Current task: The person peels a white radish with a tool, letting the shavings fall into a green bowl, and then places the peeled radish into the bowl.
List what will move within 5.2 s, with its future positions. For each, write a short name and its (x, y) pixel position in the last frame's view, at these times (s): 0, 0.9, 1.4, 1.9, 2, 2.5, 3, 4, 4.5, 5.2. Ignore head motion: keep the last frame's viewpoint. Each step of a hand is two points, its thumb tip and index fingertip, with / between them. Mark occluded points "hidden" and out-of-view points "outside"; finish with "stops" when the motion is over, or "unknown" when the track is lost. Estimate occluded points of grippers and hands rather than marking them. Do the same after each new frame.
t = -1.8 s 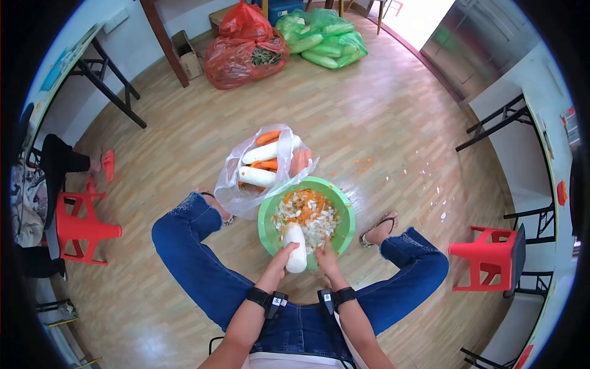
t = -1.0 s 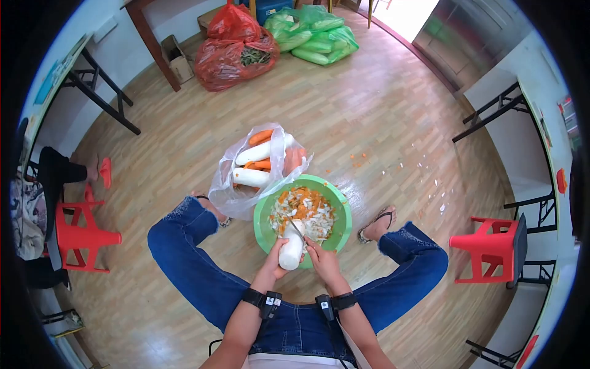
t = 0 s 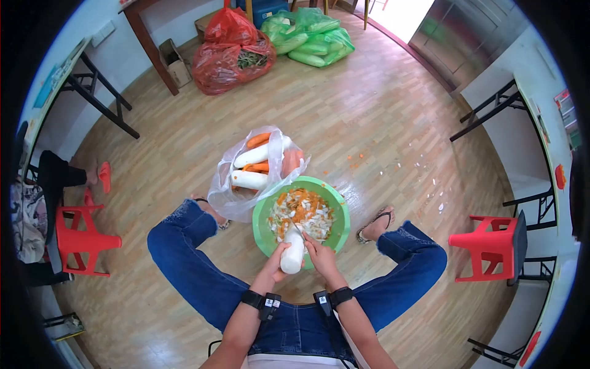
small knife: (302, 235) (318, 226) (294, 238) (305, 239) (295, 241) (301, 238) stops
left hand: (287, 244)/(298, 245) (298, 243)/(308, 252) (285, 235)/(300, 242) (292, 239)/(305, 250) (281, 236)/(297, 243) (290, 239)/(302, 250) stops
right hand: (306, 244)/(304, 235) (321, 233)/(314, 245) (305, 251)/(302, 239) (314, 245)/(310, 237) (305, 253)/(301, 246) (308, 245)/(306, 237) stops

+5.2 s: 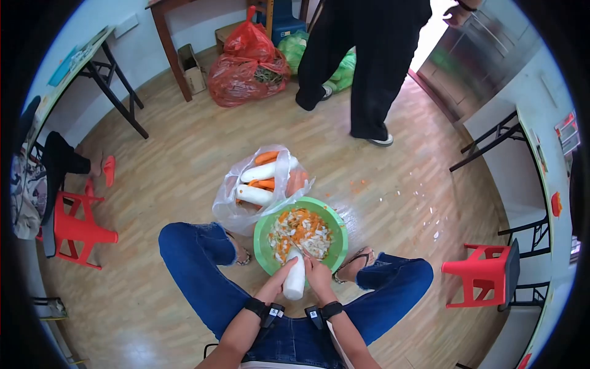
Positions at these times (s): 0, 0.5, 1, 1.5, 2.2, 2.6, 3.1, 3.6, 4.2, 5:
small knife: (302, 255) (302, 250) (304, 251) (313, 252) (312, 247) (298, 258) (299, 254) (313, 254) (308, 252) (302, 256)
left hand: (295, 258)/(302, 266) (295, 257)/(302, 264) (294, 258)/(301, 266) (299, 260)/(305, 268) (294, 256)/(304, 264) (283, 250)/(296, 258) (285, 252)/(299, 258) (284, 252)/(301, 262) (290, 255)/(304, 265) (284, 253)/(300, 262)
right hand: (306, 260)/(306, 253) (308, 257)/(307, 251) (308, 259)/(308, 252) (316, 256)/(315, 250) (315, 254)/(311, 261) (306, 267)/(304, 259) (304, 261)/(302, 254) (314, 260)/(313, 252) (312, 260)/(311, 258) (308, 264)/(305, 266)

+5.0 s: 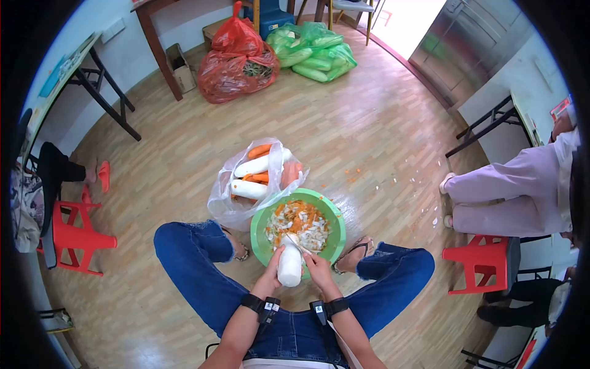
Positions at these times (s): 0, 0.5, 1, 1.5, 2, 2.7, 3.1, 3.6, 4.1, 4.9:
small knife: (299, 248) (310, 246) (301, 248) (301, 248) (298, 245) (303, 244) (319, 244) (304, 241) stops
left hand: (280, 246)/(297, 254) (288, 250)/(302, 259) (285, 247)/(299, 255) (286, 248)/(299, 256) (285, 248)/(299, 256) (284, 246)/(300, 254) (292, 252)/(306, 262) stops
right hand: (305, 256)/(302, 258) (312, 250)/(310, 254) (307, 254)/(306, 259) (307, 254)/(305, 259) (305, 253)/(305, 253) (308, 252)/(307, 255) (316, 247)/(314, 251) (310, 250)/(309, 253) (312, 249)/(312, 243) (312, 250)/(311, 244)

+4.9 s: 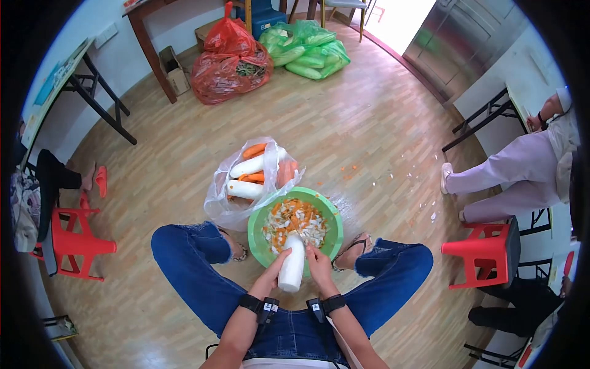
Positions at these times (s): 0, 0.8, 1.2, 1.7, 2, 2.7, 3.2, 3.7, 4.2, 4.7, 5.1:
small knife: (305, 239) (317, 237) (303, 236) (314, 238) (303, 237) (299, 239) (299, 238) (307, 237) (298, 243) stops
left hand: (289, 250)/(299, 258) (295, 253)/(304, 261) (294, 252)/(300, 258) (299, 256)/(303, 261) (297, 254)/(298, 257) (295, 255)/(297, 258) (295, 255)/(299, 259) stops
right hand: (309, 248)/(309, 243) (319, 242)/(316, 240) (310, 245)/(310, 239) (318, 242)/(318, 240) (311, 245)/(310, 239) (306, 248)/(306, 242) (306, 246)/(305, 239) (310, 243)/(308, 237) (304, 249)/(303, 243) stops

